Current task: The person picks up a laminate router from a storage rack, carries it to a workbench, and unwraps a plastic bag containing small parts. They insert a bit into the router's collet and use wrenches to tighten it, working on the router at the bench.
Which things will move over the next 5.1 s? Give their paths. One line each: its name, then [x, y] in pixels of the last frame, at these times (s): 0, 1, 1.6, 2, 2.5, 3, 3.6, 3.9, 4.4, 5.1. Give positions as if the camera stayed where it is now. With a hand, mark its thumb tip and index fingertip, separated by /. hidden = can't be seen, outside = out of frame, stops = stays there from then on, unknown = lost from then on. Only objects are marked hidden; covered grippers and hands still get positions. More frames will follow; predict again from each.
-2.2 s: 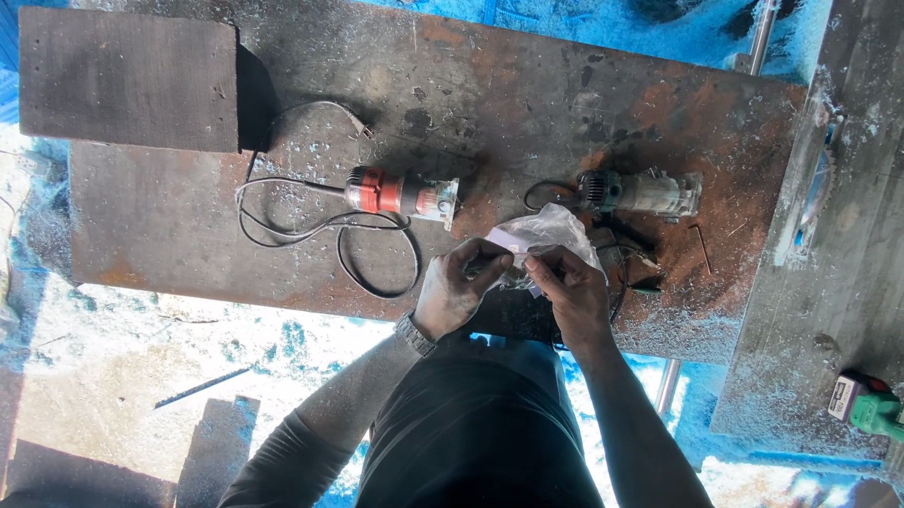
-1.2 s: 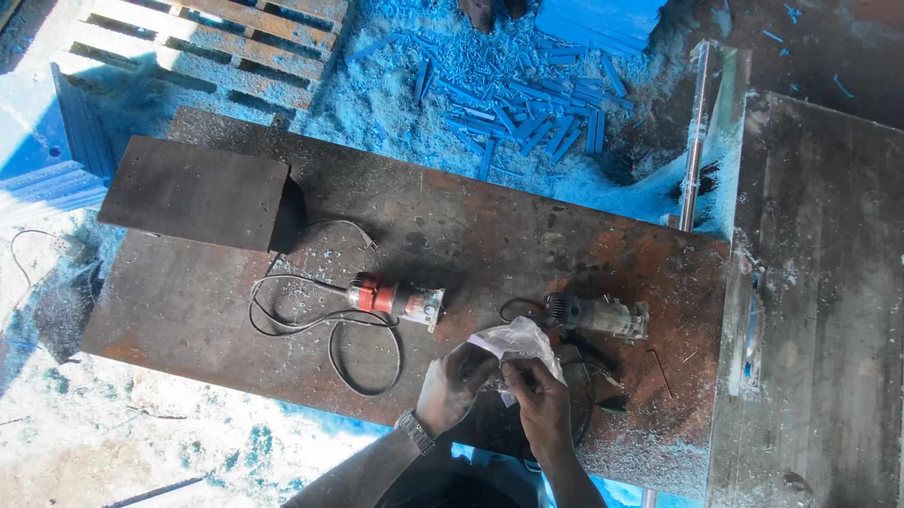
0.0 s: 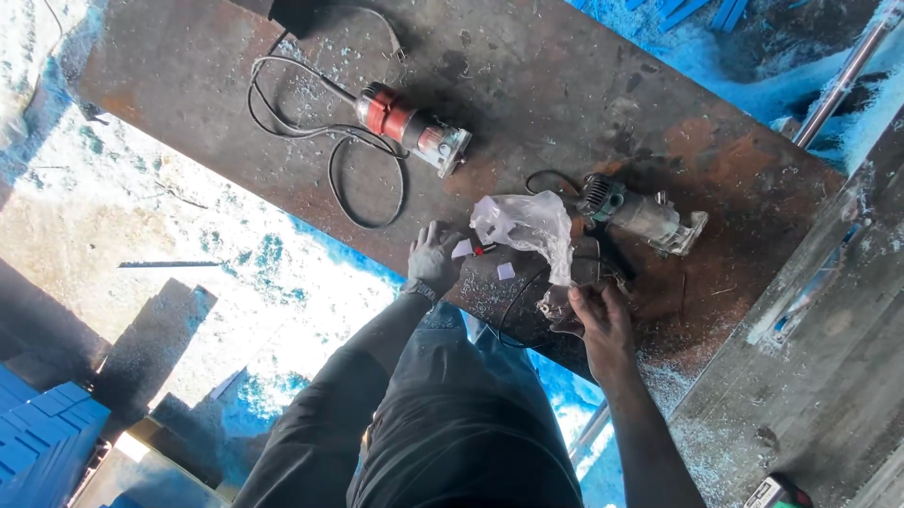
small translucent bit case: [462, 250] [520, 292] [508, 317] [495, 314] [493, 320] [449, 290] [477, 289] [493, 292] [503, 280] [505, 285]
small translucent case cap: [506, 271] [506, 271] [506, 271] [506, 271] [506, 271] [505, 268] [502, 278] [506, 286] [517, 273] [534, 280]
left hand: [463, 261]/[461, 238] [526, 307]/[527, 278] [518, 329]/[526, 305] [504, 325]/[507, 303] [497, 326]/[502, 308] [462, 300]/[454, 276] [486, 298]/[479, 272] [495, 289]/[497, 275] [503, 277]/[502, 269] [525, 294]/[514, 280]
right hand: [576, 290]/[577, 285] [555, 290]/[559, 287] [515, 331]/[525, 323] [516, 320]/[511, 318] [497, 313]/[512, 311] [497, 271]/[512, 254] [505, 288]/[508, 263] [501, 299]/[508, 272] [518, 284]/[526, 261] [531, 296]/[544, 266]

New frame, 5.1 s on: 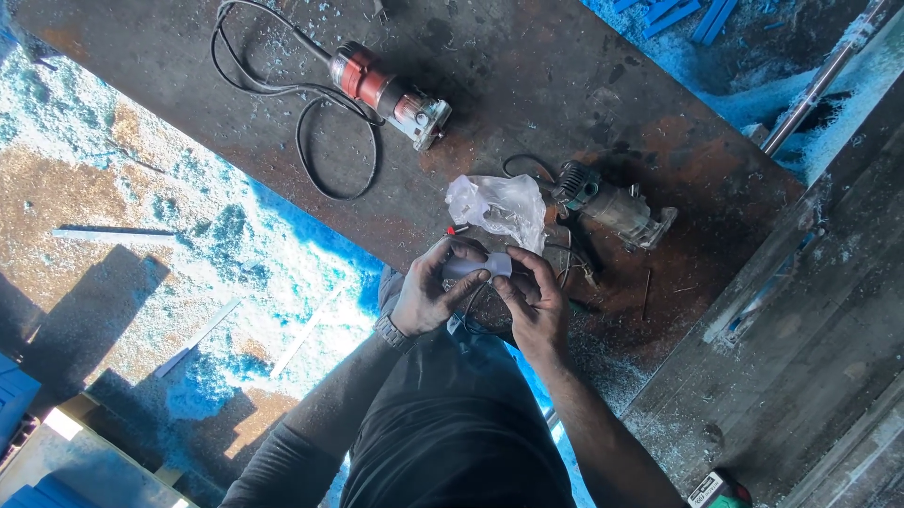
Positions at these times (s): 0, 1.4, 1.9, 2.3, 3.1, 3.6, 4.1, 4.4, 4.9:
clear plastic bag: [500, 206] [495, 210] [500, 228] [521, 269] [575, 349] [563, 315] [550, 310] [524, 279] [505, 272]
small translucent bit case: [470, 267] [446, 215] hidden hidden hidden hidden hidden hidden hidden
left hand: [490, 276]/[480, 261] [447, 224]/[439, 232] [483, 224]/[444, 212] [499, 246]/[474, 248] [582, 368]/[602, 342] [564, 326]/[576, 315] [566, 298]/[555, 300] [543, 268]/[539, 263] [501, 263]/[519, 242]
right hand: [496, 280]/[512, 251] [541, 234]/[548, 232] [521, 267]/[533, 258] [555, 285]/[564, 280] [579, 342]/[582, 337] [584, 320]/[595, 320] [563, 299]/[559, 299] [552, 295]/[555, 291] [527, 251]/[524, 237]

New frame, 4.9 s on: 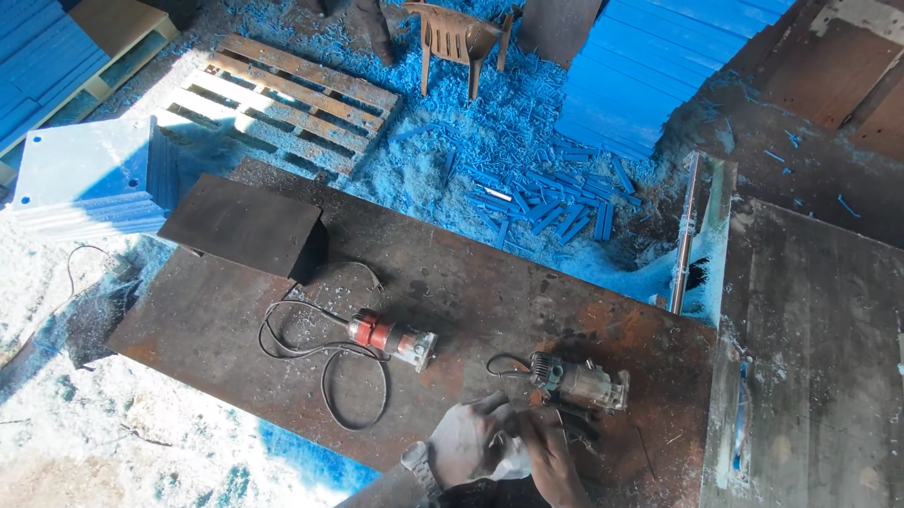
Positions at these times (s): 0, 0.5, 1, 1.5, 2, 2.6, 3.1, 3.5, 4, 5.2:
clear plastic bag: [511, 454] [503, 452] [489, 436] [400, 424] [412, 415] [434, 387] stops
green and silver laminate router: [581, 382] [581, 382] [581, 382] [581, 382] [581, 382] [581, 382] [581, 382] [581, 382] [560, 381] [571, 395]
red router bit: hidden hidden hidden hidden [477, 444] [535, 475] [589, 463] [638, 428] [624, 408] [610, 420]
left hand: [503, 443]/[510, 422] [482, 441]/[489, 425] [473, 437]/[465, 396] [387, 409]/[385, 408] [405, 406]/[399, 402] [531, 464]/[523, 460] [593, 449]/[581, 456] [597, 400]/[591, 407] [582, 395]/[595, 376] [585, 422]/[602, 385]
right hand: [524, 432]/[518, 420] [533, 422]/[519, 423] [519, 407]/[506, 406] [465, 446]/[450, 415] [480, 431]/[478, 429] [543, 479]/[547, 464] [604, 460]/[600, 464] [652, 428]/[651, 421] [643, 404]/[639, 407] [623, 414]/[625, 414]

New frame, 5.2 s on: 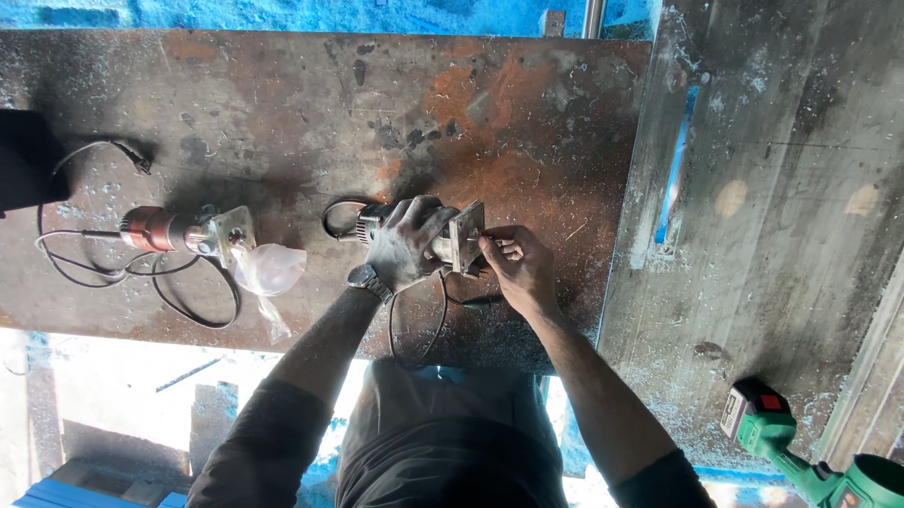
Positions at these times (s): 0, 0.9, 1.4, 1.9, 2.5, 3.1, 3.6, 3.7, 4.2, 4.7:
green and silver laminate router: [422, 233] [426, 222] [428, 222] [429, 223] [428, 222] [428, 236] [290, 260] [252, 270] [251, 336] [235, 349]
red router bit: [484, 241] [494, 227] [496, 227] [495, 227] [495, 226] [495, 232] [292, 225] [246, 241] [260, 326] [242, 345]
large black wrench: hidden hidden hidden hidden hidden hidden [435, 248] [434, 248] [445, 244] [421, 288]
left hand: [442, 261]/[451, 213] [455, 251]/[464, 208] [456, 261]/[470, 214] [457, 257]/[469, 214] [454, 254]/[472, 203] [434, 251]/[431, 202] [320, 287]/[261, 245] [293, 300]/[236, 261] [256, 379]/[212, 311] [240, 401]/[199, 327]
right hand: [483, 242]/[490, 238] [497, 225]/[498, 225] [496, 225]/[498, 223] [495, 223]/[496, 220] [506, 223]/[509, 216] [538, 285]/[547, 275] [461, 265]/[465, 254] [453, 259]/[456, 249] [458, 262]/[468, 247] [431, 294]/[440, 318]

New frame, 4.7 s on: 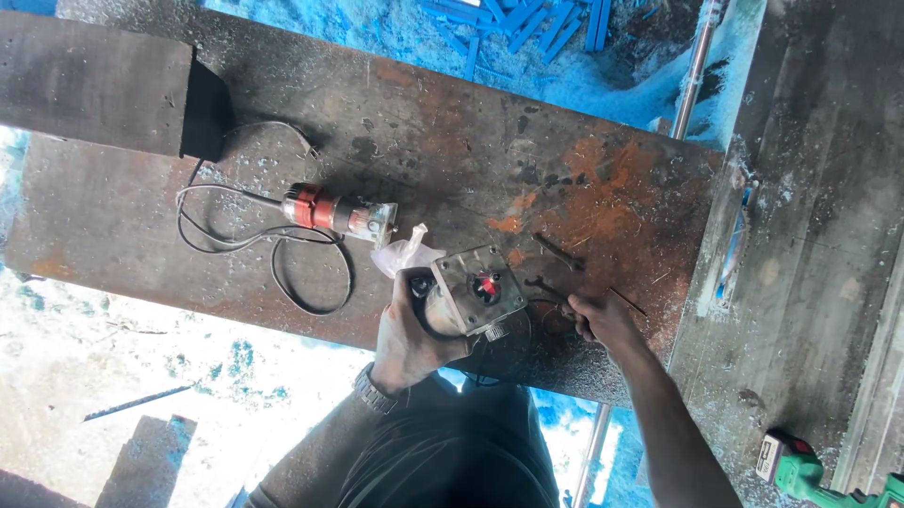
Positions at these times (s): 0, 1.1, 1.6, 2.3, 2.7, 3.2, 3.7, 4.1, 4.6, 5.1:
green and silver laminate router: [463, 294] [468, 307] [471, 306] [480, 309] stops
red router bit: [487, 285] [504, 302] [508, 301] [514, 306] [512, 309] [514, 307] [525, 299] [526, 292] stops
large black wrench: [554, 294] [535, 322] [533, 319] [589, 359] [560, 347] [629, 347] [555, 334] [606, 331] [590, 342] [597, 322]
left hand: [479, 333]/[438, 268] [470, 356]/[440, 279] [478, 356]/[444, 277] [479, 357]/[451, 278] [481, 363]/[452, 280] [477, 360]/[450, 282] [476, 356]/[450, 279] [476, 356]/[446, 279] [476, 357]/[449, 281] [480, 357]/[452, 281]
right hand: [576, 294]/[579, 317] [574, 371]/[560, 402] [566, 376]/[559, 410] [585, 382]/[574, 416] [582, 389]/[570, 423] [588, 386]/[572, 420] [588, 370]/[582, 409] [612, 367]/[598, 404] [591, 366]/[585, 403] [608, 364]/[601, 401]

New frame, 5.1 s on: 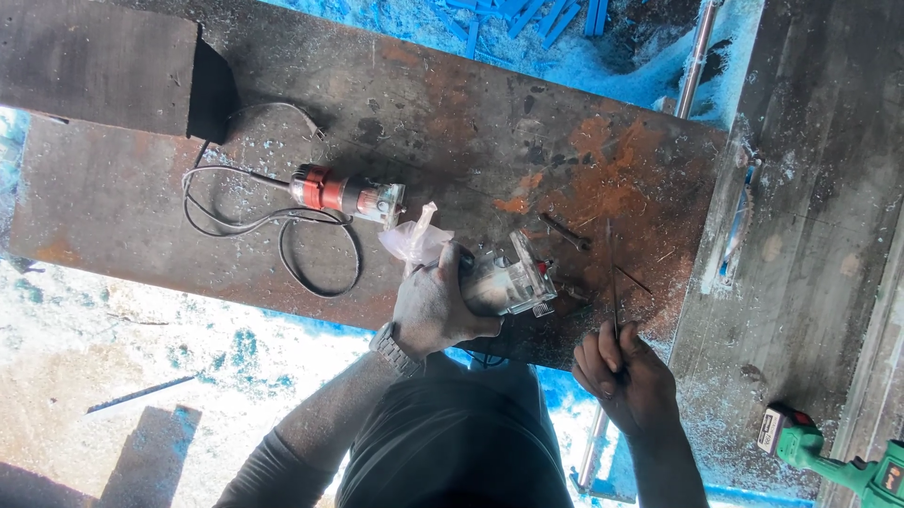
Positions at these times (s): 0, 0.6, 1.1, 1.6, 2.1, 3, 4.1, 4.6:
green and silver laminate router: [497, 282] [491, 275] [506, 258] [498, 234] [497, 255] [506, 246] stops
large black wrench: [614, 289] [607, 307] [578, 310] [591, 311] [617, 284] [587, 293] [602, 285] [607, 289]
small dark wrench: [565, 231] [565, 231] [565, 231] [565, 231] [565, 231] [579, 247] hidden hidden
left hand: [496, 329]/[467, 255] [505, 310]/[473, 256] [527, 278]/[492, 243] [509, 244]/[517, 205] [502, 271]/[501, 234] [523, 260]/[507, 229] [535, 220]/[523, 222] [543, 212]/[533, 214]
right hand: [627, 329]/[620, 365] [606, 331]/[594, 345] [591, 334]/[585, 349] [607, 325]/[602, 339] [628, 247]/[629, 254] [590, 258]/[601, 264] [608, 274]/[595, 280] [601, 276]/[589, 281]

